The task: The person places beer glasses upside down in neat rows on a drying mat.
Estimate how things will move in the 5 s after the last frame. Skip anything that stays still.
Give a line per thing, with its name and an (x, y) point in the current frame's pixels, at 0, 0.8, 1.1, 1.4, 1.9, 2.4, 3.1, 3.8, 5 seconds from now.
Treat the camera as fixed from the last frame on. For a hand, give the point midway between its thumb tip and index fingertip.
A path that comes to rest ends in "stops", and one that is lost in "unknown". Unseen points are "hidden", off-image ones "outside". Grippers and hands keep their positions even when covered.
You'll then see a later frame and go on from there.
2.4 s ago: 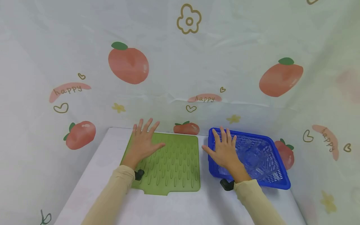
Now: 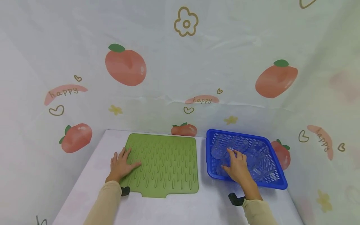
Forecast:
clear beer glass with handle: (224, 167) (225, 167) (224, 166) (224, 165) (223, 161) (222, 155) (213, 156) (198, 151) (173, 152)
right hand: (225, 159) (225, 159) (225, 157) (224, 156) (224, 151) (223, 149) (218, 148) (208, 146) (185, 148)

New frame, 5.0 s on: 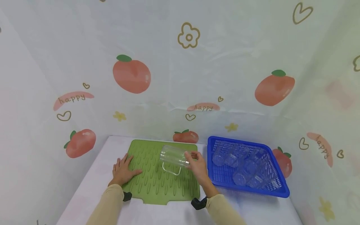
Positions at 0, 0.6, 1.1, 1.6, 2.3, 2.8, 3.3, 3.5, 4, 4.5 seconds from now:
clear beer glass with handle: (175, 157) (169, 156) (164, 152) (158, 152) (153, 154) (152, 154) (150, 154) (151, 154) (151, 153) (150, 150)
left hand: (135, 165) (134, 165) (134, 165) (134, 165) (131, 164) (129, 150) (137, 143) (139, 143) (143, 142) (142, 140)
right hand: (187, 153) (180, 152) (174, 150) (168, 149) (162, 150) stops

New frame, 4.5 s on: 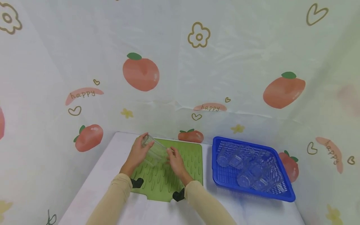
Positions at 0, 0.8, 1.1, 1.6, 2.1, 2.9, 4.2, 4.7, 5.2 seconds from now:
clear beer glass with handle: (155, 148) (147, 141) stops
left hand: (148, 137) (148, 136) (148, 135) (150, 134) (151, 135) (149, 135) (139, 157) (143, 161) (143, 162)
right hand: (167, 149) (167, 155) (168, 155) (173, 156) (178, 157) (184, 155) (195, 150) (200, 148) (211, 142)

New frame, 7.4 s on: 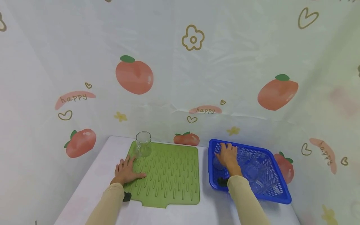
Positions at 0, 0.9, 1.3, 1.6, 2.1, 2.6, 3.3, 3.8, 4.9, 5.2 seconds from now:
clear beer glass with handle: (220, 159) (220, 159) (220, 160) (220, 160) (221, 163) (221, 164) (223, 159) (221, 155) (204, 150) (199, 151)
right hand: (218, 150) (217, 152) (216, 152) (216, 153) (215, 158) (218, 160) (220, 153) (219, 148) (206, 144) (202, 145)

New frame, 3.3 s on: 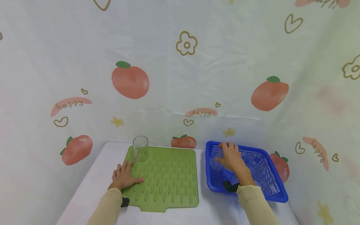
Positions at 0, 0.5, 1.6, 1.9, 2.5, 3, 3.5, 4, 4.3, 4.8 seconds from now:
clear beer glass with handle: (219, 159) (217, 155) (201, 150) (195, 152) (184, 157) (176, 161) (173, 161) (173, 161) (172, 161) (170, 162)
right hand: (217, 154) (215, 149) (203, 146) (198, 147) (187, 151) (180, 155) stops

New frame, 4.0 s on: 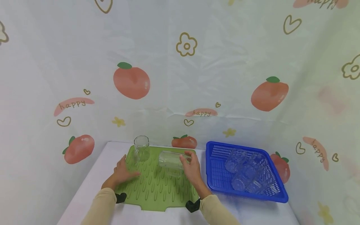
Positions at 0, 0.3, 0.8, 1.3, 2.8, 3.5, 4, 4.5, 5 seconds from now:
clear beer glass with handle: (173, 161) (172, 161) (170, 162) (170, 160) (166, 159) (165, 158) (164, 155) (166, 150) (167, 149)
left hand: (130, 165) (128, 161) (136, 151) (153, 152) (160, 155) (159, 155) (161, 152) (167, 148) (170, 148)
right hand: (181, 154) (180, 155) (179, 155) (180, 154) (180, 157) (181, 158) (181, 159) (185, 159) (188, 158)

